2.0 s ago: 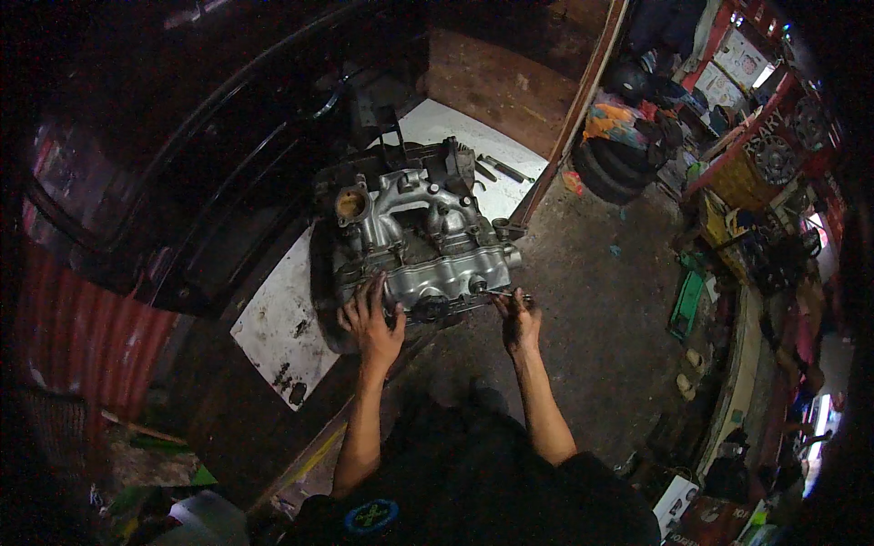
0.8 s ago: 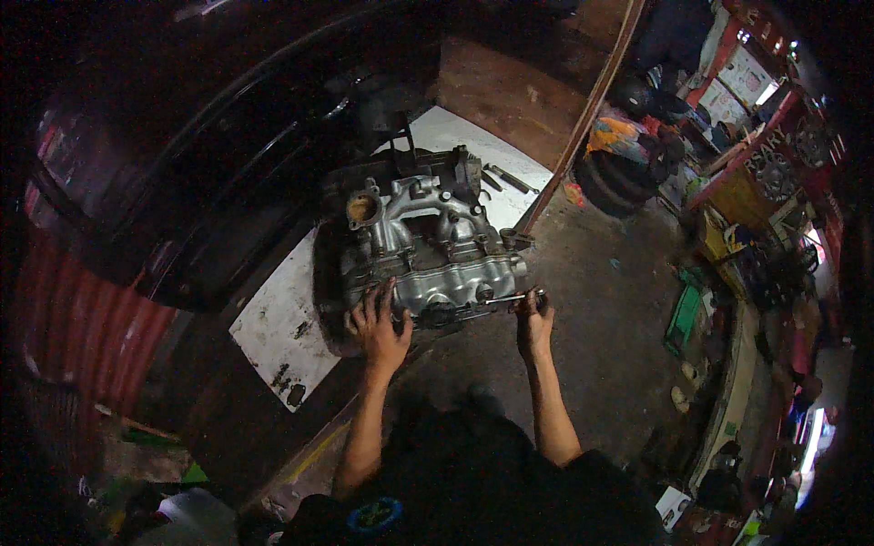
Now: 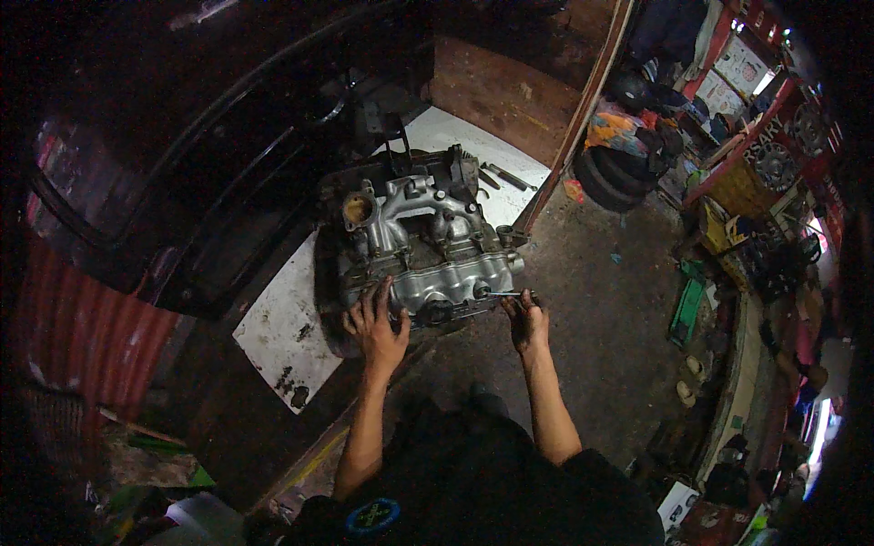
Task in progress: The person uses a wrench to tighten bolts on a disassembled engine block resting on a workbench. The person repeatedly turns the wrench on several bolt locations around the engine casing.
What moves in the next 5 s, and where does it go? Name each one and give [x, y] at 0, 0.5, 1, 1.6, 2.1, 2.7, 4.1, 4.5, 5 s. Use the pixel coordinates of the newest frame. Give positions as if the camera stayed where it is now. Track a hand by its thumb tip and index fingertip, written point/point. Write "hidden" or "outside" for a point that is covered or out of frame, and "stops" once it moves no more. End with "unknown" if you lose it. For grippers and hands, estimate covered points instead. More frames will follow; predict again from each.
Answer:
silver metal wrench: [511, 293] [486, 283] [470, 292] [515, 299] [511, 296] [514, 286] [513, 297] stops
right hand: [528, 289]/[522, 290] [479, 284]/[474, 270] [474, 313]/[464, 282] [532, 287]/[527, 288] [527, 292]/[520, 292] [518, 283]/[520, 279] [528, 290]/[521, 294] [524, 294]/[516, 293] [522, 296]/[516, 296]

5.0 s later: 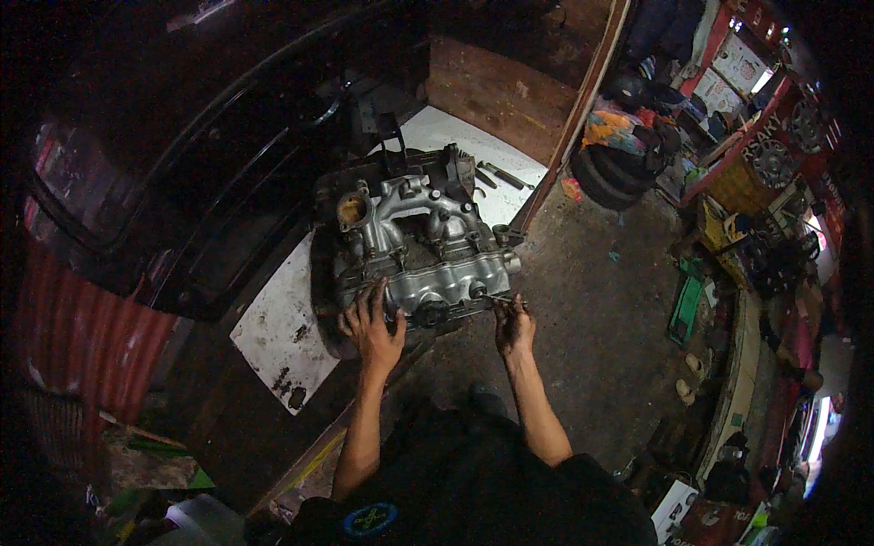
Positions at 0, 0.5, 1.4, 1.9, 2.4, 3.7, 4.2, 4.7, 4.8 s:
silver metal wrench: [504, 299] [507, 293] [453, 307] [515, 296] [507, 295] [458, 303] [509, 300] [509, 292] [508, 292]
right hand: [519, 296]/[513, 296] [518, 290]/[512, 290] [471, 314]/[461, 300] [532, 291]/[523, 294] [521, 291]/[511, 291] [468, 315]/[455, 293] [530, 292]/[518, 298] [526, 286]/[518, 288] [525, 284]/[519, 286]

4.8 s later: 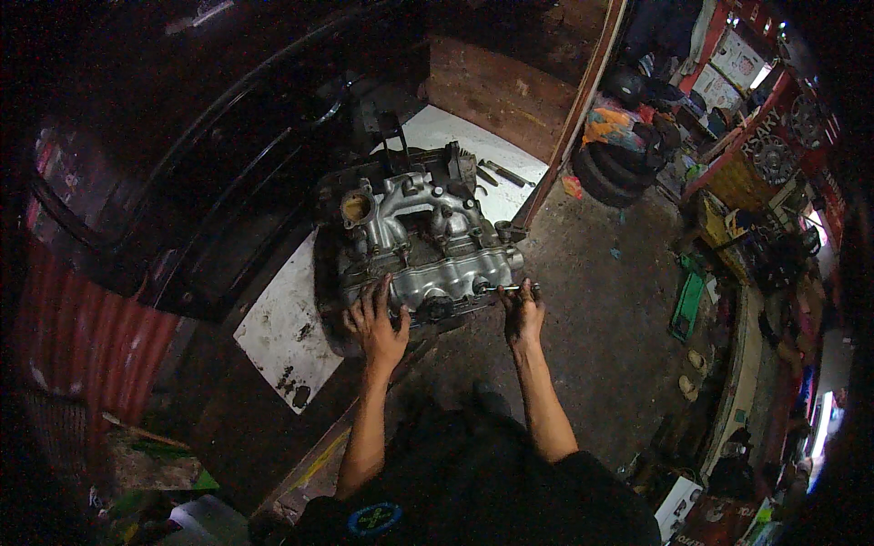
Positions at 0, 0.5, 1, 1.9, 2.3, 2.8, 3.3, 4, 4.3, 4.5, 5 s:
silver metal wrench: [511, 288] [508, 278] [456, 296] [522, 279] [518, 282] [509, 277] [510, 287] [509, 283] stops
right hand: [528, 280]/[522, 282] [505, 269]/[509, 269] [461, 314]/[449, 291] [523, 281]/[522, 275] [519, 289]/[516, 281] [529, 290]/[512, 279] [522, 302]/[513, 287] [524, 299]/[510, 283] [520, 291]/[504, 282] stops

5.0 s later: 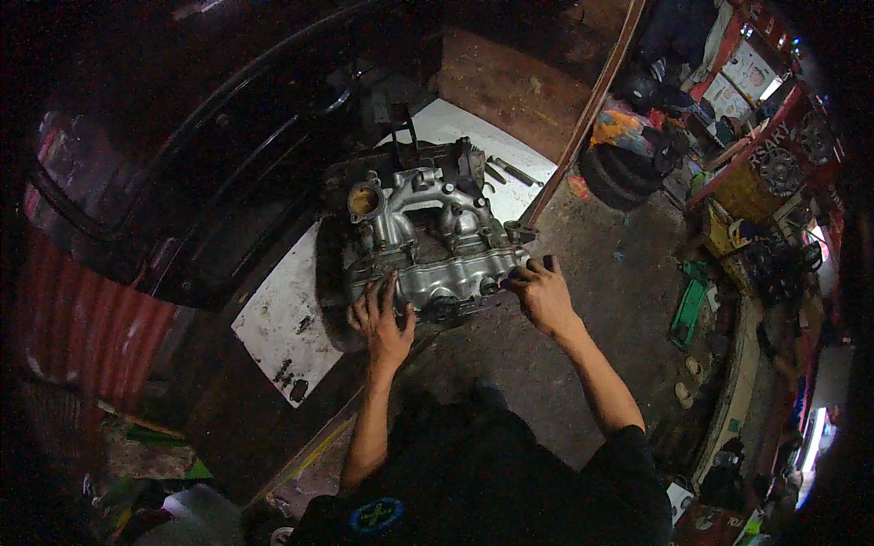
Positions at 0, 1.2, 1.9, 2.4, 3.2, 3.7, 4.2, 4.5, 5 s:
silver metal wrench: [513, 280] [514, 292] [509, 278] [505, 271] [514, 291] [514, 287] [465, 286] [492, 270] [512, 296]
right hand: [523, 293]/[507, 285] [518, 300]/[520, 290] [508, 300]/[501, 290] [509, 284]/[503, 279] [518, 293]/[521, 286] [518, 297]/[517, 284] [469, 310]/[472, 311] [494, 286]/[491, 278] [514, 301]/[516, 294]

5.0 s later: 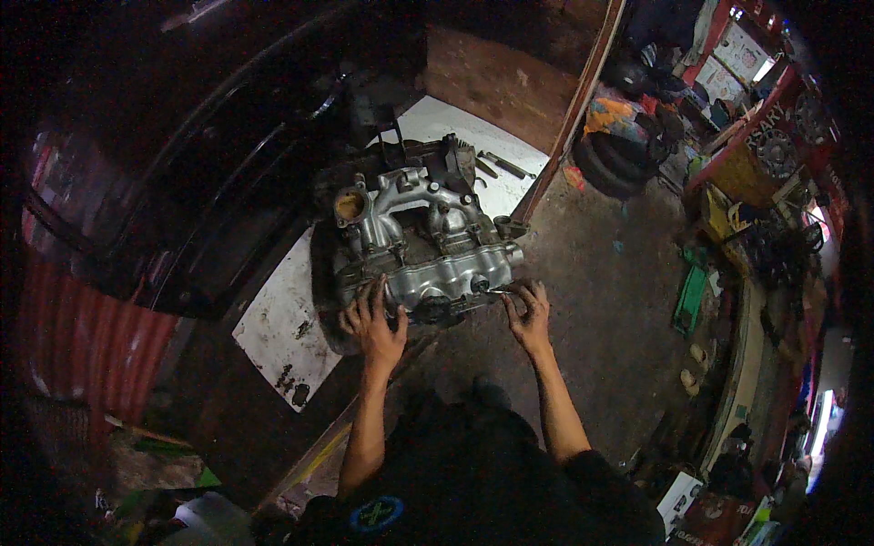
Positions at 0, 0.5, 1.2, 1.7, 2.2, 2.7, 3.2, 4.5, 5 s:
right hand: [509, 297]/[511, 289] [512, 294]/[513, 288] [516, 300]/[509, 280] [438, 305]/[444, 303] [517, 294]/[521, 284] [508, 293]/[515, 285] stops

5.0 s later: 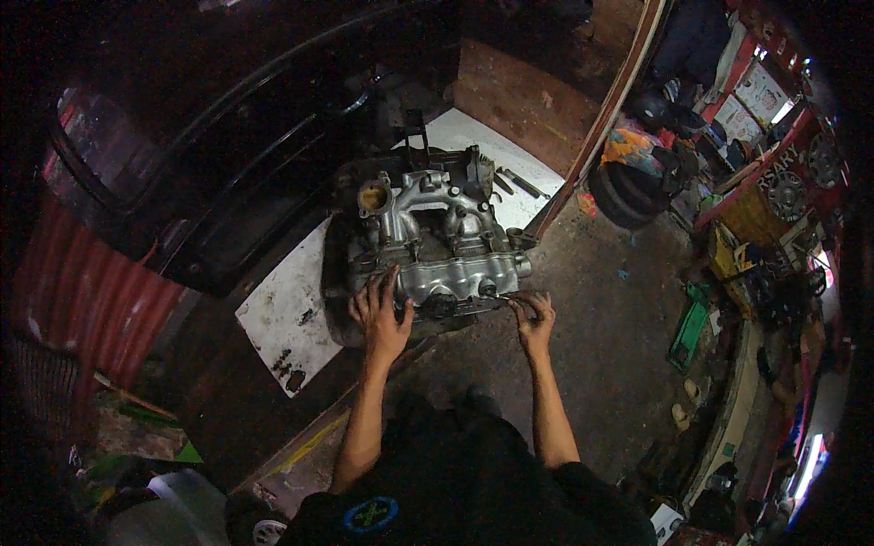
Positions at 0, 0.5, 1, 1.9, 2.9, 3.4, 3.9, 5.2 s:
silver metal wrench: [513, 300] [515, 298] [495, 278] [513, 303] stops
right hand: [514, 302]/[517, 296] [513, 301]/[517, 297] [500, 292]/[491, 282] [516, 306]/[520, 302] [516, 306]/[514, 295] [470, 305]/[478, 310] [518, 307]/[512, 296] [510, 304]/[515, 299]

